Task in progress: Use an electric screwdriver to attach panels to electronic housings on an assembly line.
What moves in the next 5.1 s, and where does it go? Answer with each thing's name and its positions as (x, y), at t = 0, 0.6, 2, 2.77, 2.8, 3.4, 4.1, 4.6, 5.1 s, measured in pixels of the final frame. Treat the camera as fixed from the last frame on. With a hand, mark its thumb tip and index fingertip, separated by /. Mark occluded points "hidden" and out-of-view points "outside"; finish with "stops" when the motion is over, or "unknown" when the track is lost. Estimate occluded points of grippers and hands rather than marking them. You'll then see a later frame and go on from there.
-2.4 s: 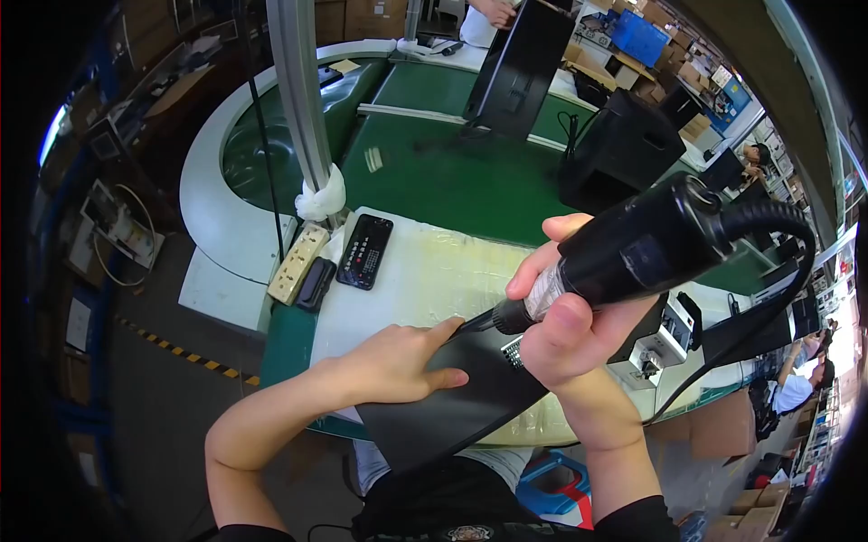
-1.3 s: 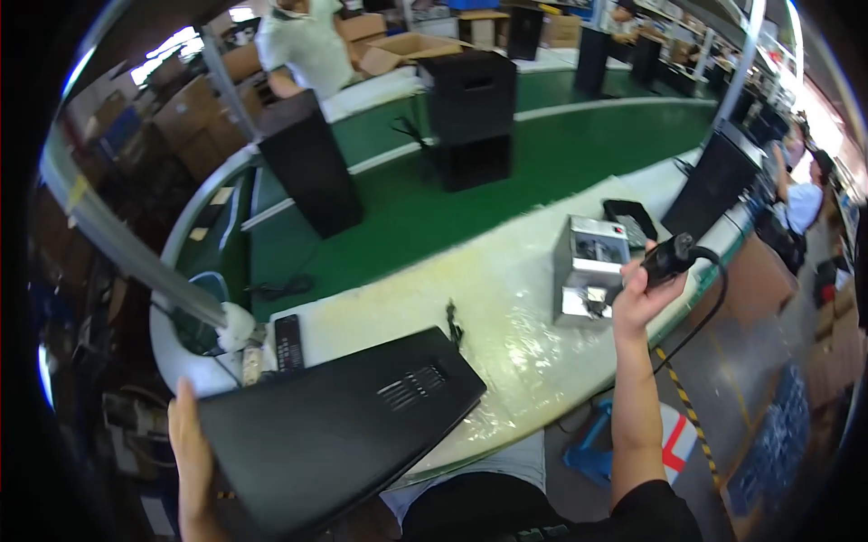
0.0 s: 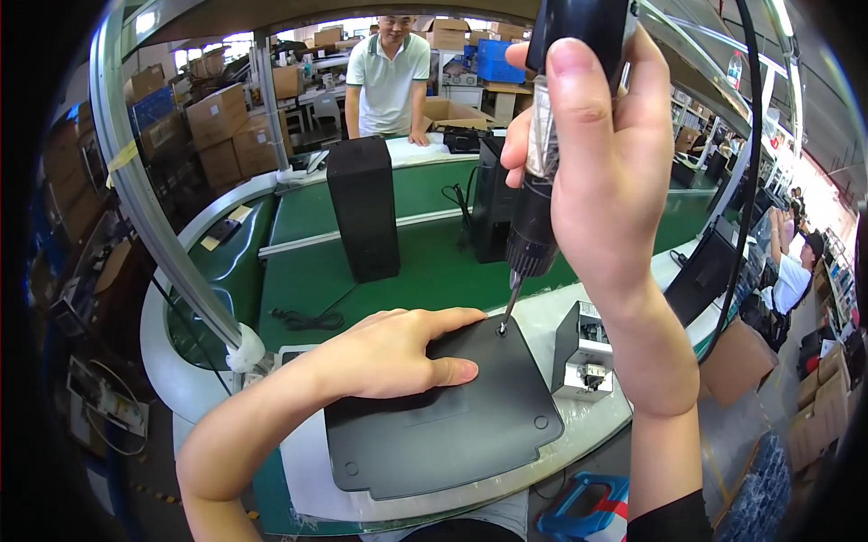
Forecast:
black electric screwdriver: (549, 122) (529, 121) (678, 364) (652, 335) (640, 328) (456, 255) (418, 255) (668, 352) (630, 365)
black speaker housing: (445, 413) (443, 413) (434, 390) (453, 391) (450, 390) (436, 406) (453, 398) (449, 393) (449, 400)
left hand: (477, 372)/(476, 321) (478, 371)/(479, 322) (417, 310)/(395, 333) (423, 396)/(407, 363) (423, 396)/(406, 362) (429, 395)/(412, 367) (419, 399)/(403, 366) (338, 437)/(341, 415) (380, 447)/(370, 422)
right hand: (575, 58)/(571, 38) (537, 94)/(543, 50) (672, 367)/(695, 357) (666, 335)/(673, 305) (659, 326)/(665, 293) (441, 265)/(481, 214) (398, 276)/(450, 221) (662, 346)/(695, 336) (657, 356)/(644, 320)

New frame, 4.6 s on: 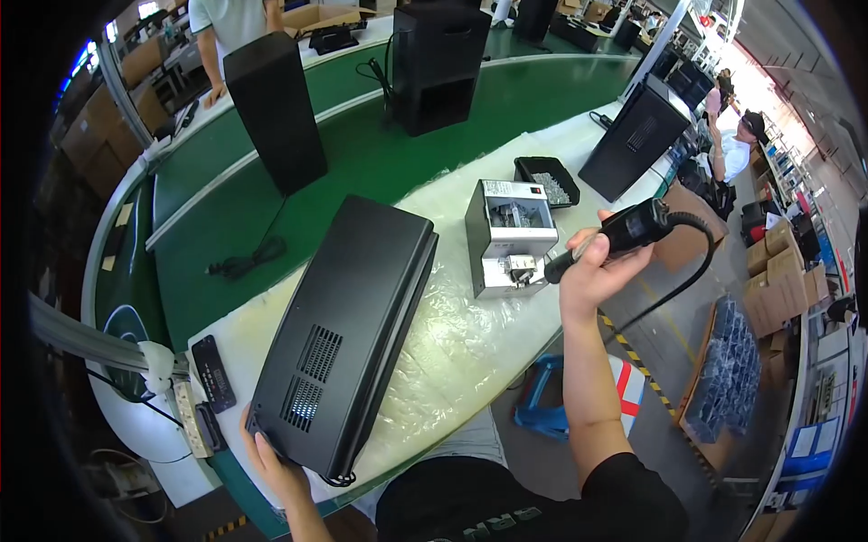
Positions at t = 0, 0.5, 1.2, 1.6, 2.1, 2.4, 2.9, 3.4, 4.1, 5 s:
black electric screwdriver: (610, 238) (558, 282) (171, 410) (157, 407) (162, 358) (646, 271) (586, 236) (358, 429) (177, 462) (587, 271)
black speaker housing: (350, 336) (348, 353) (340, 381) (341, 378) (356, 320) (350, 330) (351, 335) (341, 352) (324, 360) (363, 333)
left hand: (256, 436)/(251, 407) (297, 432)/(278, 406) (310, 422)/(283, 402) (310, 415)/(287, 397) (288, 422)/(274, 398) (273, 431)/(264, 402) (270, 447)/(262, 415) (310, 424)/(282, 402) (319, 423)/(283, 405) (367, 447)/(324, 422)
right hand: (601, 232)/(645, 216) (602, 276)/(570, 208) (140, 458)/(146, 302) (156, 455)/(158, 345) (184, 396)/(156, 286) (620, 270)/(668, 240) (564, 246)/(608, 218) (362, 515)/(326, 269) (191, 488)/(153, 385) (638, 260)/(587, 199)

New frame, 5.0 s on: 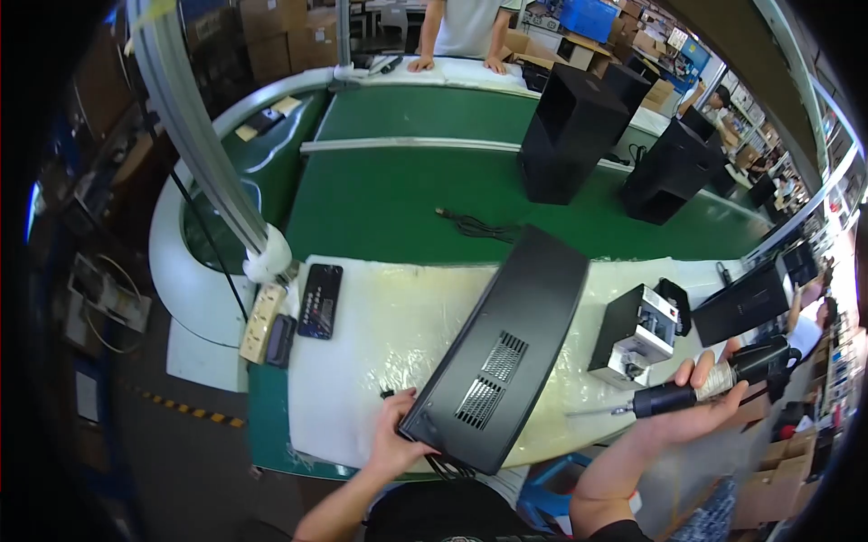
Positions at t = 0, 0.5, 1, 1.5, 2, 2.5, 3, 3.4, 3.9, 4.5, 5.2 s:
black electric screwdriver: (719, 379) (680, 337) (686, 320) (696, 318) (671, 298) (707, 323) (721, 358) (721, 370) (702, 370) (707, 292) (652, 263)
black speaker housing: (502, 350) (418, 259) (418, 149) (483, 150) stops
black speaker housing: (570, 135) (570, 135) (570, 135) (570, 135) (593, 139) (637, 232) (523, 233) (407, 389) (464, 408) (462, 412) (455, 415)
left hand: (445, 443)/(419, 402) (383, 328)/(389, 316) (377, 91)/(401, 101) (540, 130)/(537, 115) (583, 98)/(563, 108) (620, 202)/(613, 204) (414, 219)/(431, 219) (253, 378)/(278, 408) (431, 359)/(420, 335) (541, 361)/(531, 319) (540, 359)/(526, 323)
right hand: (747, 383)/(739, 337) (704, 338)/(692, 307) (708, 321)/(698, 296) (705, 321)/(698, 306) (675, 296)/(678, 285) (715, 330)/(711, 314) (738, 369)/(732, 335) (746, 374)/(752, 358) (692, 364)/(725, 366) (716, 306)/(748, 255) (634, 282)/(668, 232)

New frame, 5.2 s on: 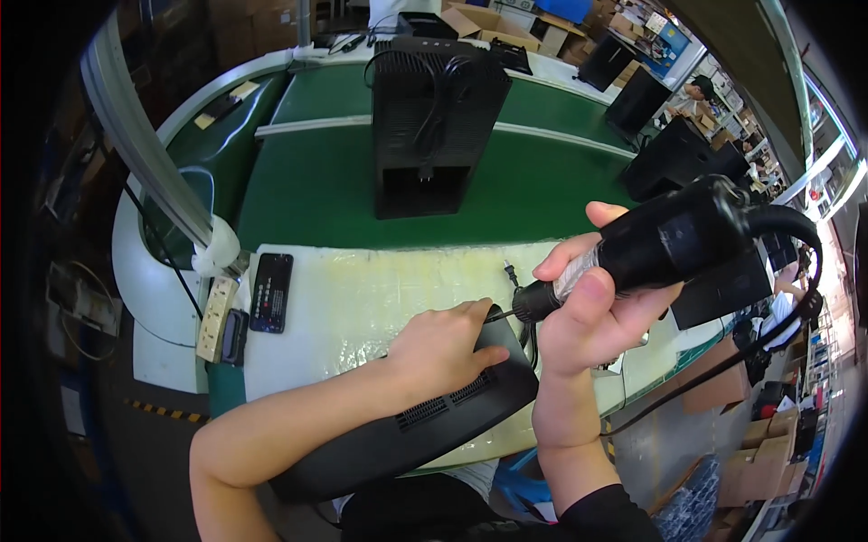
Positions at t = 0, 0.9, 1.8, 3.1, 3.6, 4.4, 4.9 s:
black electric screwdriver: (627, 253) (715, 397) (667, 366) (438, 415) (360, 427) (713, 414) (686, 357)
black speaker housing: (414, 413) (514, 426) (410, 414) (399, 426) (403, 436) (398, 416) (626, 444)
left hand: (502, 354)/(485, 314) (337, 408)/(328, 357) (361, 422)/(340, 374) (374, 423)/(344, 387) (375, 423)/(345, 389) (238, 393)/(289, 398) (221, 274)/(221, 253)
right hand: (604, 278)/(647, 215) (700, 386)/(729, 392) (673, 364)/(696, 349) (494, 455)/(418, 314) (322, 480)/(361, 324) (741, 416)/(752, 399) (677, 352)/(710, 352)

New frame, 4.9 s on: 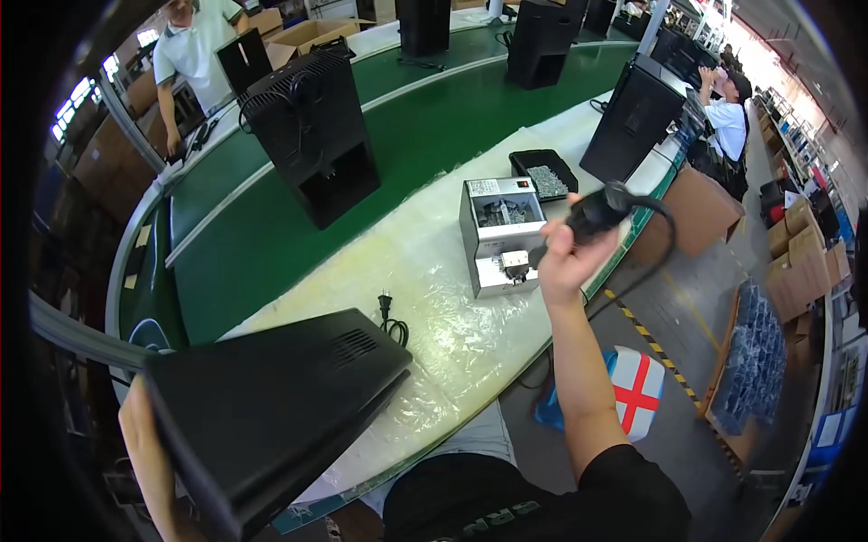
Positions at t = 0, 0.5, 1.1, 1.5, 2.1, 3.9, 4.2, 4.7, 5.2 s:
black electric screwdriver: (580, 225) (649, 112) hidden hidden outside (212, 250) (198, 268) (189, 279) (509, 256)
black speaker housing: (271, 413) (266, 372) (274, 378) (285, 379) (272, 385) (328, 380) (326, 387) (323, 389) (327, 373)
left hand: (140, 387)/(146, 377) (248, 315)/(242, 257) (261, 330)/(251, 267) (273, 327)/(257, 269) (188, 350)/(212, 307) (312, 370)/(284, 335) (316, 372)/(289, 337) (315, 370)/(284, 337) (250, 423)/(233, 403)
right hand: (563, 227)/(611, 202) (726, 97)/(685, 26) unknown

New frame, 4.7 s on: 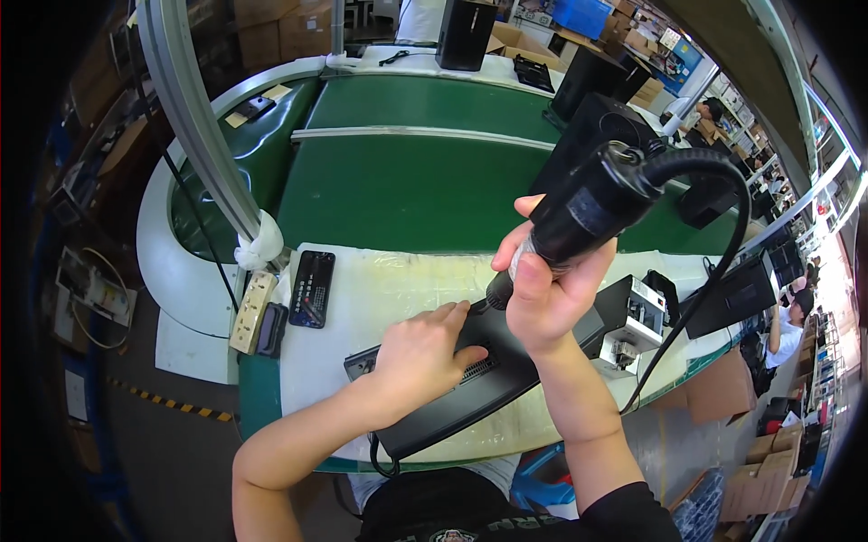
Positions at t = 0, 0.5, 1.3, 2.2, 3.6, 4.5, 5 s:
black electric screwdriver: (563, 228) (731, 356) (684, 377) (467, 315) (733, 379) (700, 375) (487, 353)
black speaker housing: (475, 373) (480, 360) (477, 367) (458, 381) (479, 359) (487, 349) (469, 368)
left hand: (480, 352)/(462, 306) (359, 360)/(351, 328) (405, 391)/(371, 349) (418, 393)/(388, 353) (399, 392)/(367, 353) (420, 398)/(381, 361) (430, 395)/(391, 359)
right hand: (532, 259)/(572, 199) (740, 345)/(769, 317) (737, 381)/(733, 322) (465, 355)/(519, 204) (761, 390)/(767, 321) (750, 382)/(734, 324) (507, 423)/(570, 216)

